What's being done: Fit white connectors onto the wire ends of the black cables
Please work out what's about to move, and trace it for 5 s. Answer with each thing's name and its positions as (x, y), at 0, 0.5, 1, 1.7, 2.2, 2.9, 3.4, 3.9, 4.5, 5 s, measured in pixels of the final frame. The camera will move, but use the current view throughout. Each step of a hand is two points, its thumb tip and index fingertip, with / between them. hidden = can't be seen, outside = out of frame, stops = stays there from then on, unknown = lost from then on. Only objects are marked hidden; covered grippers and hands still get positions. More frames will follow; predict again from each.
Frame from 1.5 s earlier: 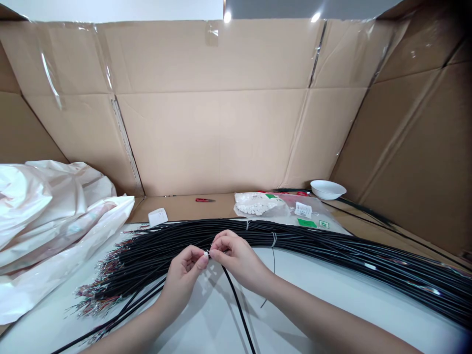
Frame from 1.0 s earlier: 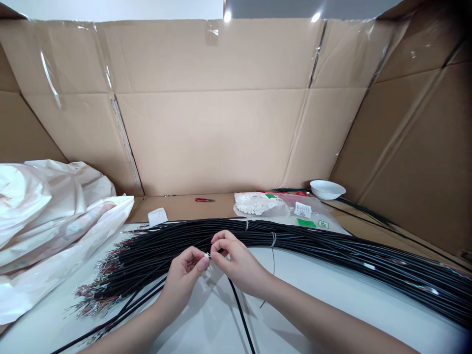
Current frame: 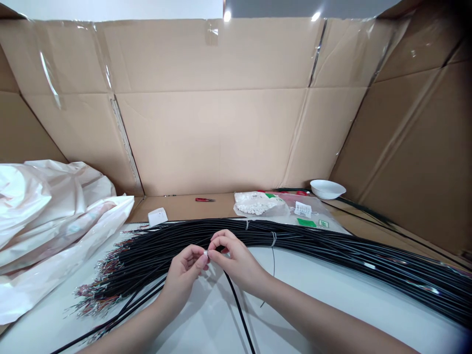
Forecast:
small white connector: (206, 254) (207, 254) (212, 261) (215, 265) (211, 260) (208, 257) (211, 260) (211, 261) (209, 257) (210, 261)
left hand: (208, 254)/(209, 259) (208, 253)/(211, 265) (214, 262)/(218, 264) (216, 265)/(219, 271) (213, 262)/(216, 267) (211, 258)/(213, 262) (212, 262)/(216, 262) (211, 264)/(217, 260) (210, 259)/(216, 257) (212, 264)/(218, 259)
right hand: (211, 250)/(210, 256) (212, 248)/(212, 257) (220, 256)/(221, 267) (222, 264)/(223, 272) (218, 255)/(218, 264) (215, 251)/(215, 257) (217, 257)/(220, 264) (217, 257)/(219, 266) (217, 254)/(216, 260) (217, 259)/(219, 266)

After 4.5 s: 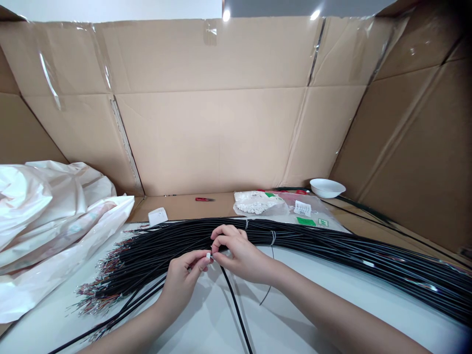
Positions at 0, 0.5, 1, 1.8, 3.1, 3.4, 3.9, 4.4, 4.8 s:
black cable: (237, 306) (238, 305) (232, 302) (224, 295) (232, 298) stops
left hand: (209, 258)/(215, 256) (212, 263)/(217, 258) (206, 250)/(208, 258) (202, 248)/(202, 265) (206, 251)/(209, 264) (205, 251)/(210, 263) (208, 253)/(214, 265) stops
right hand: (217, 253)/(216, 258) (217, 257)/(218, 265) (221, 240)/(219, 241) (208, 260)/(211, 262) (214, 248)/(217, 254) (213, 248)/(218, 254) (215, 250)/(220, 249) (215, 254)/(213, 253) (212, 253)/(216, 260)

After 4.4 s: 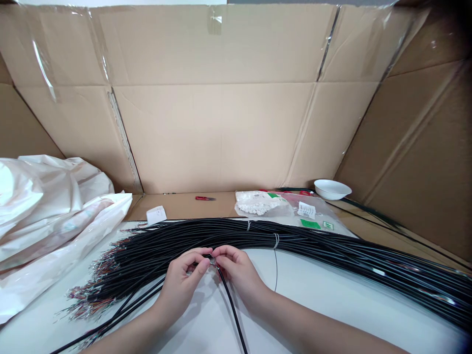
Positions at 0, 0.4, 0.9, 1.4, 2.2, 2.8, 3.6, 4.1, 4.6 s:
right hand: (215, 258)/(213, 257) (212, 257)/(215, 265) (212, 266)/(212, 272) (214, 267)/(213, 274) stops

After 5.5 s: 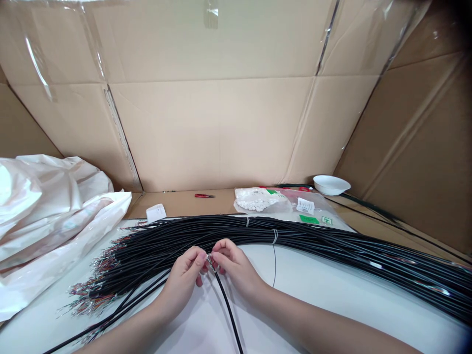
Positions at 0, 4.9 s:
black cable: (229, 311) (222, 287)
right hand: (213, 253)/(216, 254) (223, 270)/(211, 236)

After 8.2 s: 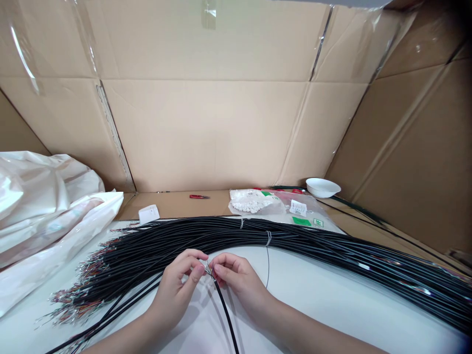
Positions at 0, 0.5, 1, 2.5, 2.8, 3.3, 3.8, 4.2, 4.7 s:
black cable: (226, 314) (226, 314) (226, 314) (218, 295) (218, 287) (216, 291) (218, 295) (222, 297) (221, 299)
small white connector: (206, 266) (205, 266) (205, 266) (198, 255) (200, 254) (201, 259) stops
left hand: (202, 264)/(205, 280) (202, 262)/(206, 277) (202, 263)/(206, 278) (197, 249)/(206, 256) (201, 250)/(208, 254) (198, 256)/(205, 266) (200, 261)/(205, 277) stops
right hand: (213, 266)/(213, 272) (213, 267)/(215, 254) (214, 264)/(217, 253) unknown

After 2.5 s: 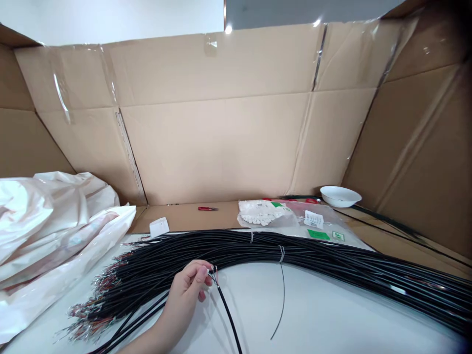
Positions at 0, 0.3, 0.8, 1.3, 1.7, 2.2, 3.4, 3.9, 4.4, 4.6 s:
black cable: (230, 318) (229, 308) (228, 313) (230, 317) (234, 320) (233, 322) (229, 331) stops
small white connector: (208, 271) (210, 271) (211, 276) (212, 280) stops
left hand: (207, 265)/(216, 273) (211, 267)/(218, 271) (208, 273)/(215, 285) (210, 279)/(216, 297) (209, 277)/(214, 293) (209, 277)/(214, 294) (210, 276)/(214, 300) (212, 275)/(216, 299) (213, 274)/(218, 296) (212, 275)/(215, 300)

